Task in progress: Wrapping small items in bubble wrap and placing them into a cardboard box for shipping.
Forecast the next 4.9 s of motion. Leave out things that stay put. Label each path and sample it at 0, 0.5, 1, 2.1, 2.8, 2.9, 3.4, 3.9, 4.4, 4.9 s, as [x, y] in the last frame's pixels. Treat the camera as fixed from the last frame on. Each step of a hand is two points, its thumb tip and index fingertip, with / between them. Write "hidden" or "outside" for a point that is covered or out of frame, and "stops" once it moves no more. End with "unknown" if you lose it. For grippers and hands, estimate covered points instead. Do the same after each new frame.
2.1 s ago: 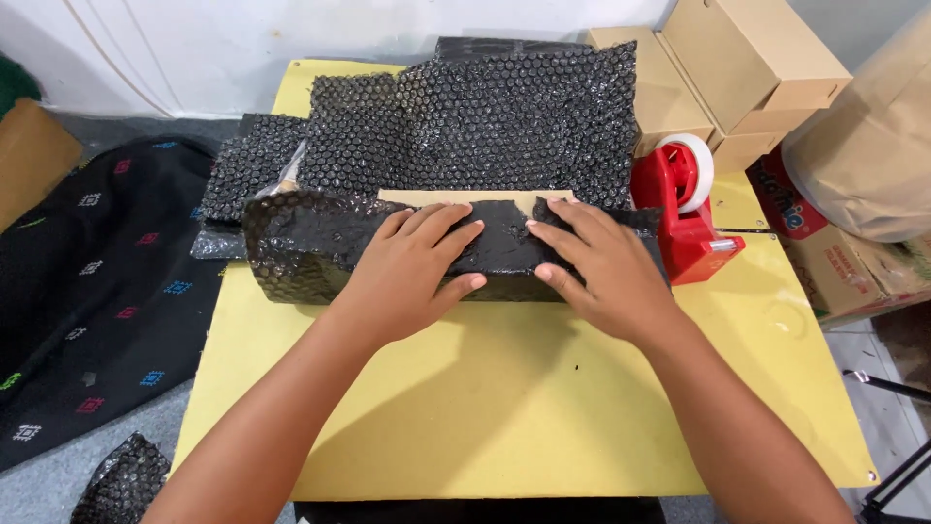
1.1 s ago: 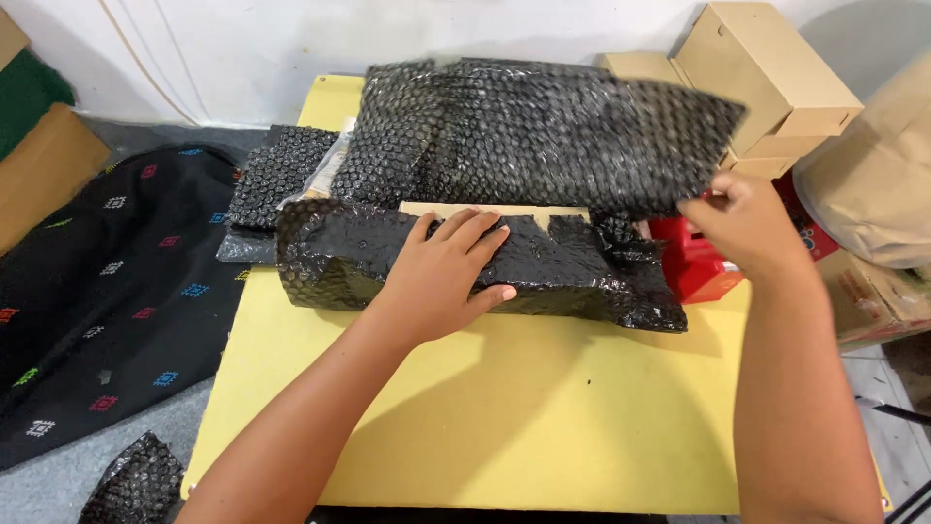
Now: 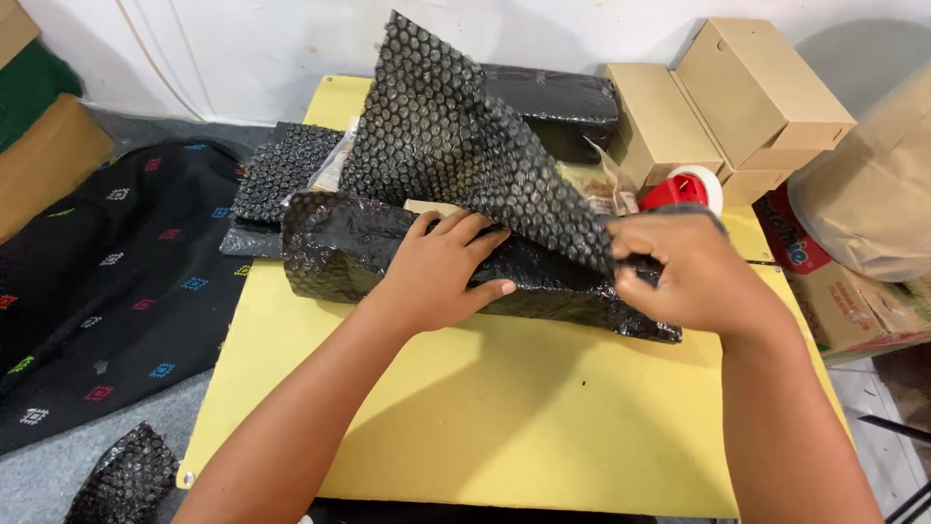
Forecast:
black bubble wrap around a cardboard box: [473, 233] [472, 230] [469, 236] [488, 266] [495, 272] [492, 271] [492, 266] [489, 269] [492, 270] [497, 272]
left hand: [509, 284]/[505, 232] [501, 280]/[496, 231] [369, 176]/[334, 126] [449, 304]/[453, 281] [510, 231]/[513, 219] [509, 235]/[520, 217] [503, 299]/[521, 288] [507, 313]/[521, 299] [499, 311]/[521, 302] [510, 320]/[522, 306]
right hand: [629, 270]/[619, 262] [549, 262]/[570, 226] [543, 268]/[569, 243] [573, 288]/[574, 293] [509, 308]/[515, 266] [510, 305]/[510, 261] [523, 281]/[527, 277] [554, 274]/[554, 268] [726, 271]/[733, 276] [517, 297]/[521, 233]

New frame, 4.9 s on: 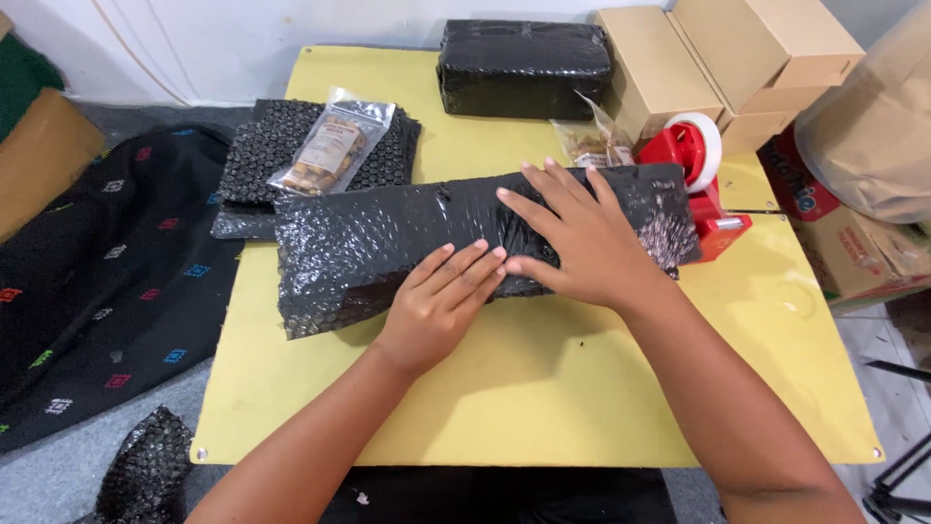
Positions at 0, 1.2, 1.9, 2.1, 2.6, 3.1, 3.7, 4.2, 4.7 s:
black bubble wrap around a cardboard box: [480, 239] [485, 233] [486, 230] [484, 226] [485, 209] [472, 186] [473, 219] [470, 217] [458, 214]
left hand: [495, 286]/[507, 271] [477, 273]/[459, 213] [457, 277]/[449, 211] [464, 275]/[486, 228] [462, 261]/[502, 203] [447, 225]/[464, 146] [463, 235]/[462, 170] [468, 241]/[461, 181] [487, 234]/[452, 174]
right hand: [503, 262]/[504, 197] [519, 269]/[520, 209] [521, 264]/[521, 206] [523, 260]/[521, 204] [531, 231]/[527, 174] [502, 202]/[503, 133] [529, 230]/[512, 171] [527, 221]/[518, 177] [578, 201]/[583, 156]

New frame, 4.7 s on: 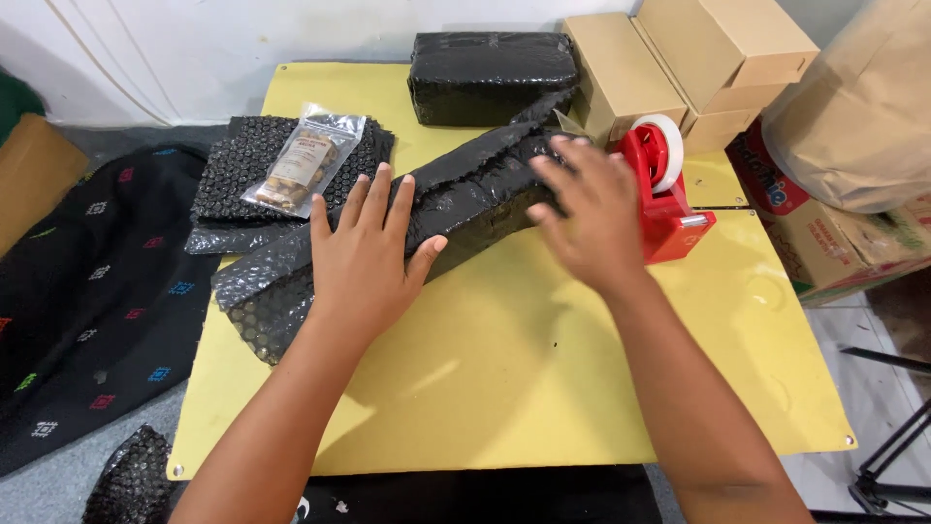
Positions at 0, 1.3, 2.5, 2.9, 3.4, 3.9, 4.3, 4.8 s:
strip of clear tape: hidden hidden [718, 222] [712, 228] [701, 236] [615, 247] [548, 237] [552, 241]
left hand: [443, 239]/[408, 182] [596, 308]/[600, 253] [660, 302]/[682, 245] [657, 300]/[681, 246] [657, 300]/[683, 245] [606, 268]/[605, 235] [550, 244]/[549, 225] [547, 248]/[550, 233]
right hand: [533, 204]/[534, 160] [697, 208]/[689, 207] [709, 233]/[703, 233] [702, 246]/[699, 242] [698, 253]/[697, 256] [641, 253]/[624, 239] [561, 260]/[545, 236] [556, 252]/[539, 244]

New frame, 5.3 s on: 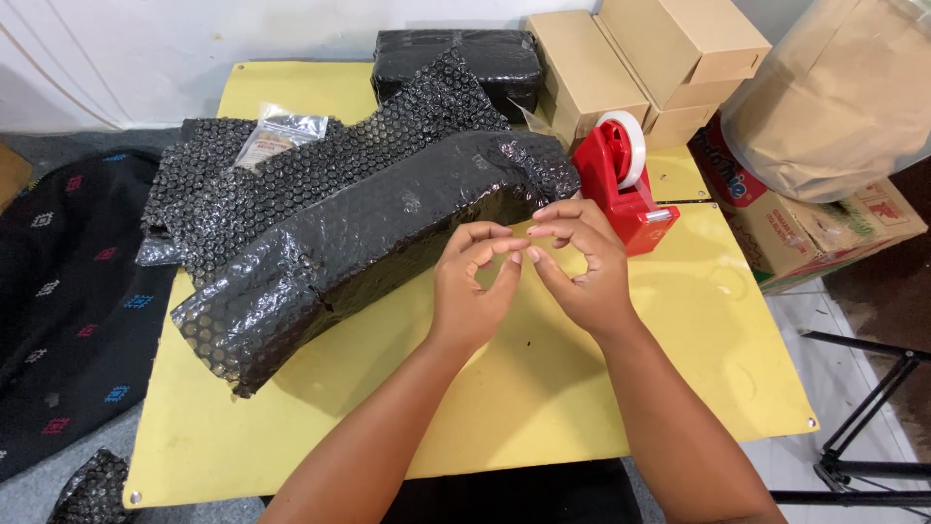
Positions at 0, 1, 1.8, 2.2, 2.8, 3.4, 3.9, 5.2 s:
strip of clear tape: [524, 243] [547, 238] [526, 236] [526, 230] [525, 227] [528, 232] [516, 228] [538, 245]
right hand: [529, 247]/[530, 232] [554, 228]/[556, 229] [536, 240]/[537, 243] [537, 239]/[539, 240] [535, 239]/[540, 240] [534, 240]/[541, 242] [534, 239]/[564, 225] [546, 234]/[544, 234]

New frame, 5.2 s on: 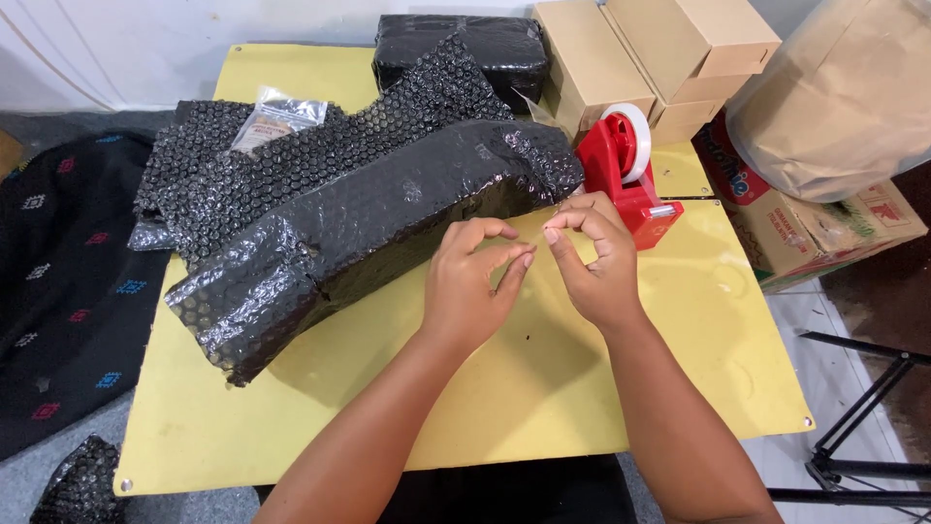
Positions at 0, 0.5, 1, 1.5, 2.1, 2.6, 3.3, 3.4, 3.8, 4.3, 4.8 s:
left hand: [526, 256]/[529, 250] [524, 261]/[507, 205] [535, 290]/[536, 244] [535, 263]/[546, 253] [405, 196]/[398, 154] [399, 173]/[395, 151] [392, 180]/[380, 127] [393, 179]/[375, 122] [393, 182]/[364, 109] [396, 177]/[355, 102] [411, 176]/[359, 99]
right hand: [550, 227]/[547, 227] [568, 223]/[566, 227] [538, 235]/[540, 239] [541, 236]/[537, 223] [451, 228]/[431, 118] [452, 197]/[459, 149] [560, 110]/[576, 101] [554, 118]/[555, 99] [460, 158]/[453, 152] [446, 138]/[428, 132] [462, 187]/[456, 182]

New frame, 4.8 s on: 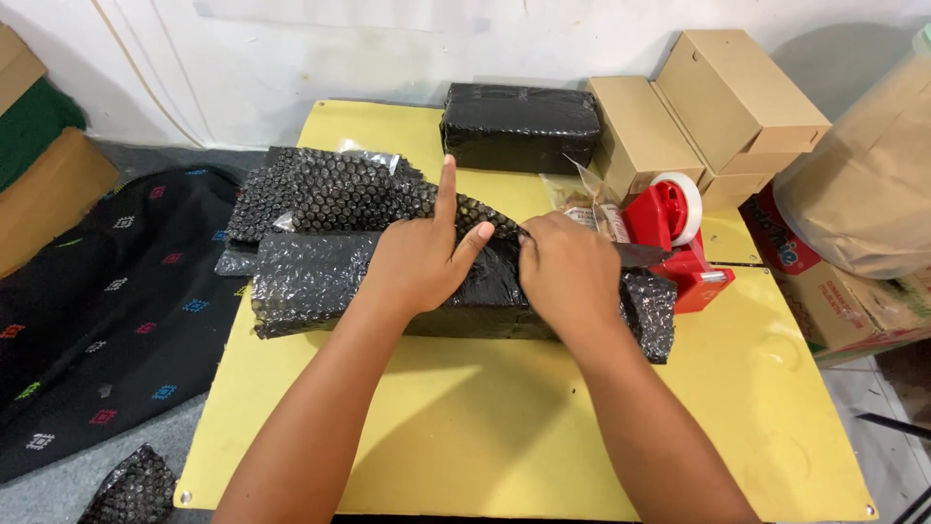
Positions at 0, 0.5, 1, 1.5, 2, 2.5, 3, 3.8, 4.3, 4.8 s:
strip of clear tape: hidden hidden hidden hidden hidden hidden hidden [474, 243] [534, 239] [499, 207]
left hand: [493, 232]/[452, 163] [470, 213]/[461, 130] [463, 201]/[453, 124] [468, 228]/[469, 164] [460, 250]/[457, 185] [466, 273]/[469, 209] [476, 305]/[474, 231] [473, 306]/[480, 239] [477, 304]/[472, 224] [475, 307]/[467, 258]
right hand: [530, 242]/[524, 237] [534, 233]/[527, 228] [462, 315]/[470, 243] [464, 311]/[479, 239] [479, 279]/[514, 207] [504, 281]/[515, 264] [502, 310]/[510, 266] [480, 246]/[470, 245] [556, 222]/[555, 226] [520, 251]/[513, 212]

